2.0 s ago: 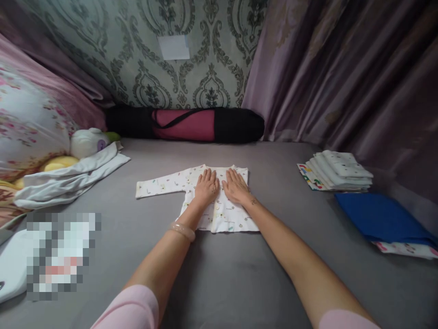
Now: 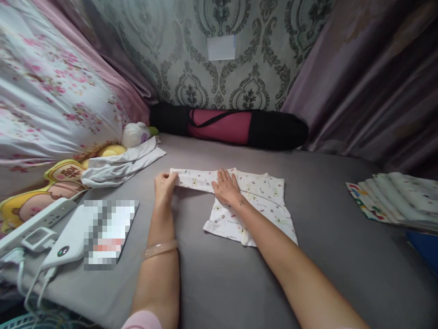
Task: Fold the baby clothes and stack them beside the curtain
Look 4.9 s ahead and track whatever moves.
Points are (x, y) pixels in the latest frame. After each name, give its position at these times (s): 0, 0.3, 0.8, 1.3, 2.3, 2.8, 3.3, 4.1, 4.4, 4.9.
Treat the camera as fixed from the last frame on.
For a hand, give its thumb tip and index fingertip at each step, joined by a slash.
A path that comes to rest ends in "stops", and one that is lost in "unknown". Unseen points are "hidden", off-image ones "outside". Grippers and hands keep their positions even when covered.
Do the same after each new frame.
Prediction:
white patterned baby shirt: (249, 207) (253, 208) (256, 213) (250, 210) (255, 210) (252, 210) (254, 213) (255, 216) (255, 216) (253, 212)
left hand: (177, 175)/(175, 176) (196, 158)/(191, 162) (239, 168)/(240, 169) (222, 175)/(226, 168) (239, 186)/(234, 177) (238, 187)/(231, 177) (244, 217)/(242, 199) (203, 252)/(215, 236) (228, 246)/(230, 241) (245, 244)/(242, 240)
right hand: (214, 182)/(219, 172) (216, 180)/(219, 169) (259, 176)/(246, 180) unknown

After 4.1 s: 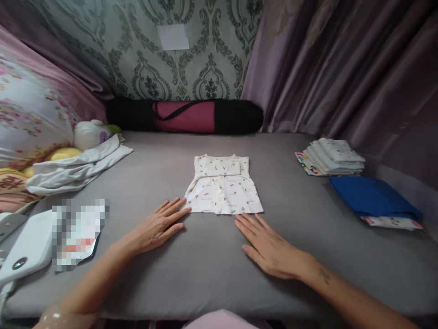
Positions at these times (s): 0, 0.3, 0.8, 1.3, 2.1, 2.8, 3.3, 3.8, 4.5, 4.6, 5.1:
white patterned baby shirt: (222, 186) (222, 185) (222, 184) (222, 184) (222, 185) (222, 185) (222, 185) (222, 185) (222, 179) (222, 177) (221, 165)
left hand: (181, 226)/(191, 211) (201, 213)/(204, 211) (217, 210)/(215, 209) (220, 209)/(217, 211) (189, 196)/(185, 201) (219, 206)/(222, 202) (182, 198)/(194, 194) (182, 203)/(192, 203) (188, 185)/(195, 183) (190, 179)/(196, 177) (193, 161)/(198, 158)
right hand: (246, 248)/(234, 224) (241, 219)/(232, 220) (227, 196)/(226, 200) (229, 190)/(228, 194) (255, 197)/(259, 200) (223, 218)/(222, 200) (263, 199)/(266, 203) (260, 206)/(254, 201) (257, 180)/(253, 180) (255, 175)/(252, 174) (249, 155)/(249, 155)

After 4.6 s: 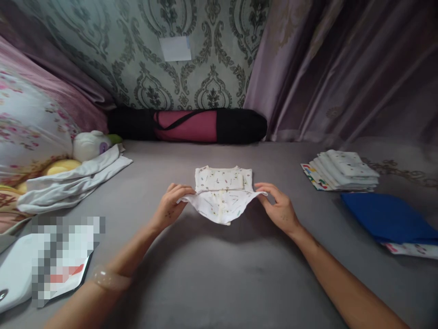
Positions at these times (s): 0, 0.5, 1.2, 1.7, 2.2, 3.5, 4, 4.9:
white patterned baby shirt: (223, 195) (223, 180) stops
left hand: (189, 197)/(196, 195) (193, 176)/(199, 172) (197, 166)/(197, 168) (197, 185)/(193, 190) (197, 187)/(195, 191) (210, 178)/(211, 173) (211, 178)/(212, 173) (215, 178)/(211, 170)
right hand: (259, 194)/(256, 193) (253, 170)/(253, 169) (252, 169)/(251, 169) (254, 188)/(255, 193) (253, 190)/(256, 197) (223, 171)/(221, 170) (222, 169)/(221, 170) (218, 181)/(218, 172)

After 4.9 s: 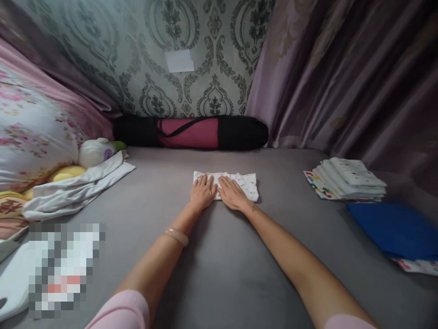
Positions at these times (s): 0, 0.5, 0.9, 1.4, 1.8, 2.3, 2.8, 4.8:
left hand: (216, 186)/(212, 177) (215, 186)/(207, 177) (212, 185)/(207, 178) (202, 191)/(201, 183) (198, 189)/(199, 182) (195, 189)/(199, 183) (191, 190)/(196, 180) (223, 184)/(225, 180)
right hand: (219, 189)/(219, 179) (239, 180)/(236, 175) (245, 182)/(245, 175) (236, 185)/(239, 175) (232, 182)/(235, 174) (216, 186)/(217, 177) (200, 184)/(204, 175) (247, 186)/(251, 189)

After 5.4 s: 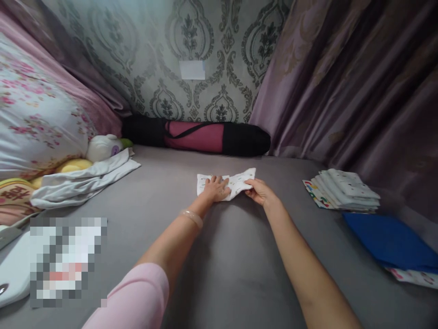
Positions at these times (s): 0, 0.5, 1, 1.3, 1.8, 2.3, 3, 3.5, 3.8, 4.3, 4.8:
white patterned baby shirt: (227, 186) (212, 185) (210, 185) (209, 186) (210, 187) (211, 186) (211, 186) (212, 186) (215, 182) (211, 190) (213, 198)
left hand: (229, 188)/(228, 179) (203, 184)/(204, 181) (193, 182)/(198, 189) (199, 187)/(196, 185) (194, 187)/(196, 184) (189, 185)/(194, 183) (202, 185)/(194, 190) (208, 189)/(205, 187) (212, 180)/(208, 179) (216, 188)/(213, 186) (228, 190)/(227, 181)

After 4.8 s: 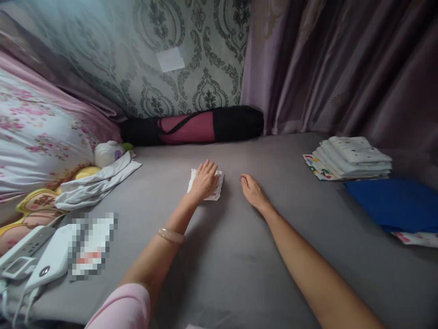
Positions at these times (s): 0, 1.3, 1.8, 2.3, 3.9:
white patterned baby shirt: (206, 185) (209, 185) (207, 185) (220, 182) hidden
left hand: (219, 175)/(218, 167) (205, 178)/(202, 171) (205, 178)/(200, 180) (218, 178)/(215, 166) (190, 184)/(188, 182)
right hand: (243, 178)/(238, 176) (242, 179)/(238, 177) (241, 181)/(237, 179) (231, 181)/(227, 174) unknown

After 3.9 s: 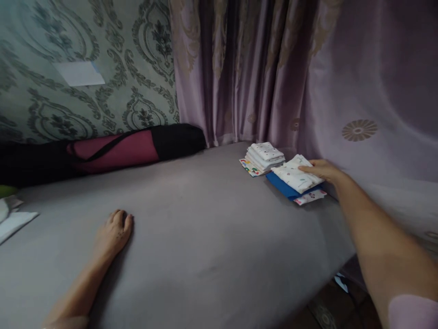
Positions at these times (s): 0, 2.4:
left hand: (131, 214)/(128, 213) outside

